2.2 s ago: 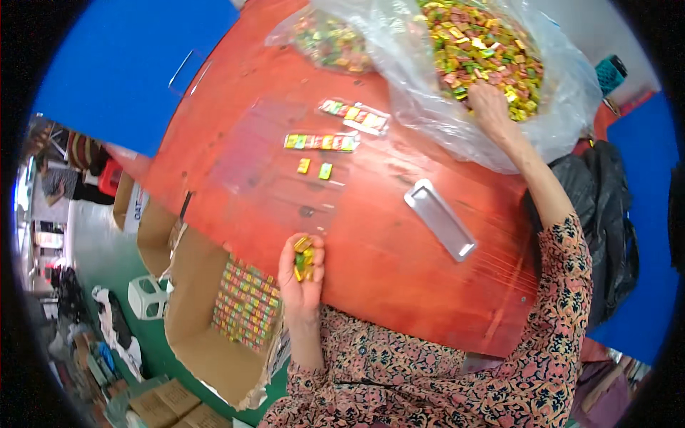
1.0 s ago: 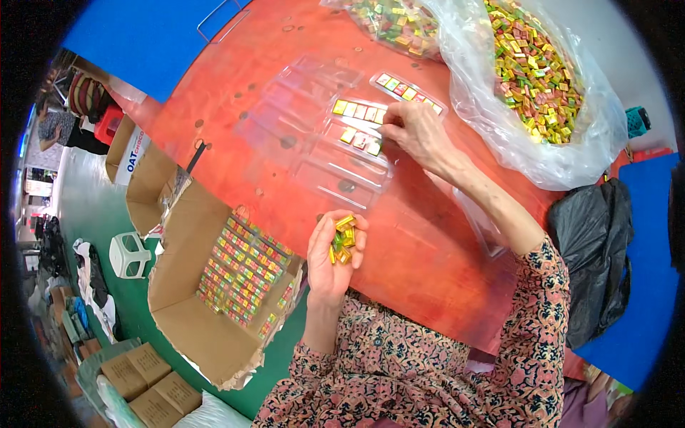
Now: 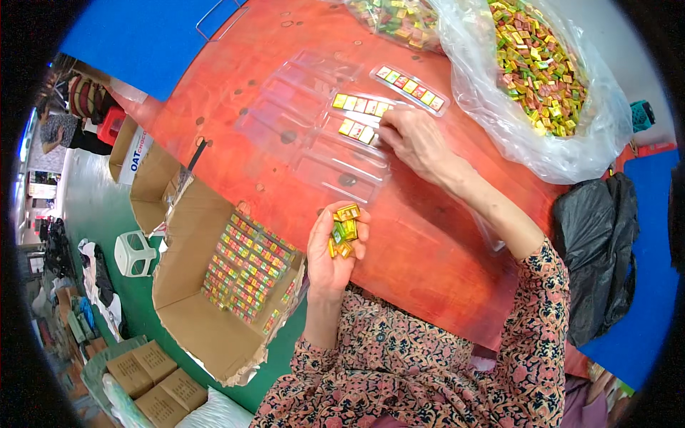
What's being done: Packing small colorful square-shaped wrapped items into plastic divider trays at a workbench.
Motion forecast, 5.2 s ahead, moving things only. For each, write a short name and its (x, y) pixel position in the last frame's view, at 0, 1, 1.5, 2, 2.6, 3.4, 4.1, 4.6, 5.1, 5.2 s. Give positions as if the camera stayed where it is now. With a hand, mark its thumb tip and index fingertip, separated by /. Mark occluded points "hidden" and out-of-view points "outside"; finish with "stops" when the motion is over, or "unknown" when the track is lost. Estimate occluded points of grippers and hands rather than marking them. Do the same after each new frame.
yellow wrapped candy: hidden hidden (351, 210) (344, 217) (392, 138) stops
left hand: (323, 211)/(347, 202) (321, 213)/(346, 204) (322, 210)/(349, 200) (323, 211)/(348, 202) (326, 212)/(352, 202) (326, 211)/(352, 203) (326, 211)/(353, 203) (322, 208)/(355, 198) (322, 209)/(357, 215) (328, 210)/(360, 213)
right hand: (385, 130)/(388, 127) (386, 125)/(389, 121) (377, 145)/(378, 139) (362, 217)/(358, 208) (402, 132)/(408, 130) (398, 142)/(400, 134) (409, 142)/(406, 135) (409, 149)/(404, 142) (349, 224)/(345, 208) (354, 215)/(351, 201)

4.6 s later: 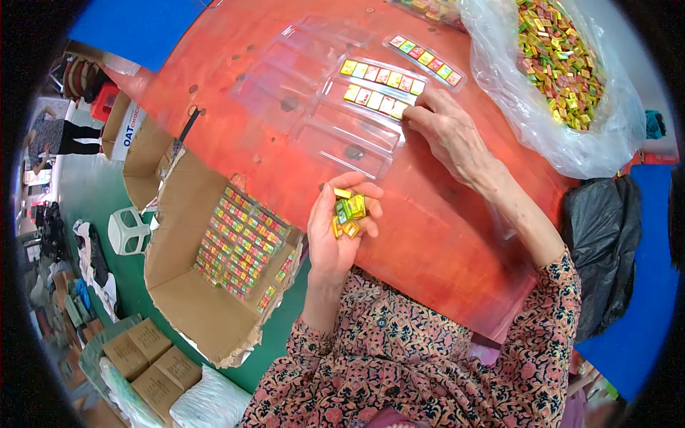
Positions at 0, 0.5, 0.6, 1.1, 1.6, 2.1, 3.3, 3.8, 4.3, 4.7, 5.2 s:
handful of yellow and green wrapped candies: (348, 213) (351, 224) (351, 221) (313, 108) hidden hidden hidden (304, 103) (323, 127) (307, 126) (272, 142)
yellow wrapped candy: (342, 193) (343, 195) (347, 197) (405, 115) (402, 118) stops
left hand: (321, 185)/(358, 175) (321, 186)/(360, 194) (328, 187)/(363, 192) (336, 97)/(343, 93) (336, 88)/(329, 88) (329, 86)/(328, 87) (331, 88)/(328, 91) (311, 66)/(334, 86) (301, 76)/(355, 96) (287, 85)/(338, 96) (262, 107)/(301, 109)
right hand: (420, 125)/(415, 117) (351, 204)/(347, 186) (357, 195)/(354, 179) (419, 107)/(419, 109) (415, 112)/(411, 115) (407, 106)/(411, 107) (397, 105)/(400, 100) (387, 96)/(387, 91) (347, 111)/(345, 102) (345, 90)/(344, 87) (334, 78)/(331, 74)

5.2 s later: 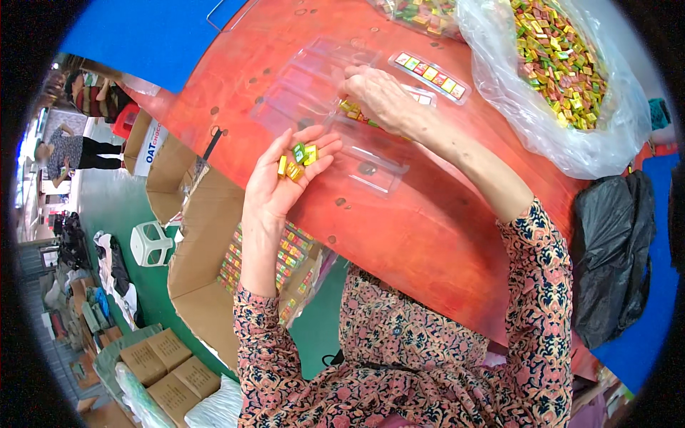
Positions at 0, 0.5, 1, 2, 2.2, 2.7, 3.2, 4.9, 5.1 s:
handful of yellow and green wrapped candies: (296, 160) (299, 160) (303, 156) (301, 140) (293, 134) (330, 125) (347, 151) hidden hidden
yellow wrapped candy: (345, 105) (339, 101) (331, 128) (323, 109) (341, 102) (345, 115) hidden hidden hidden
pink wrapped candy: hidden hidden hidden hidden hidden hidden hidden (526, 68) (504, 48)
left hand: (285, 128)/(321, 128) (279, 127)/(324, 125) (281, 123)/(329, 123) (297, 109)/(312, 104) (304, 104)/(312, 102) (322, 91)/(343, 101) (345, 121)/(353, 120) (401, 165)/(392, 157) (408, 172)/(404, 161)
right hand: (349, 97)/(346, 93) (344, 96)/(341, 98) (334, 120)/(329, 123) (331, 106)/(328, 106) (349, 98)/(347, 97) (348, 110)/(342, 103) (477, 59)/(473, 47) (531, 60)/(533, 59) (504, 52)/(503, 50)

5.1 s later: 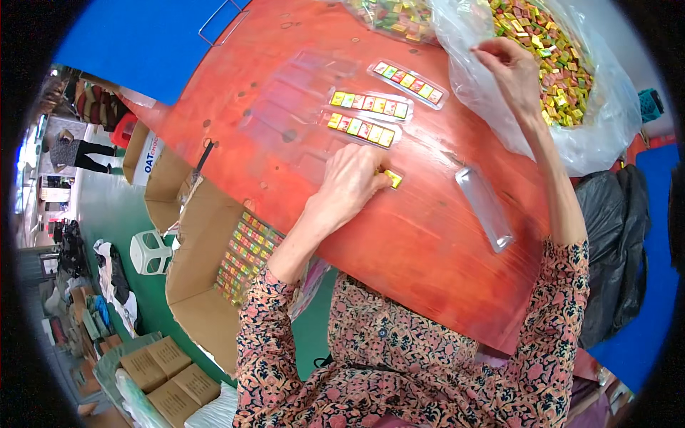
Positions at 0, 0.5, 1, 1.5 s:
pink wrapped candy: (475, 49) (325, 111) (325, 121) hidden
right hand: (475, 53)/(475, 51) (332, 112)/(325, 106) (329, 113)/(325, 104) (332, 117)/(332, 112)

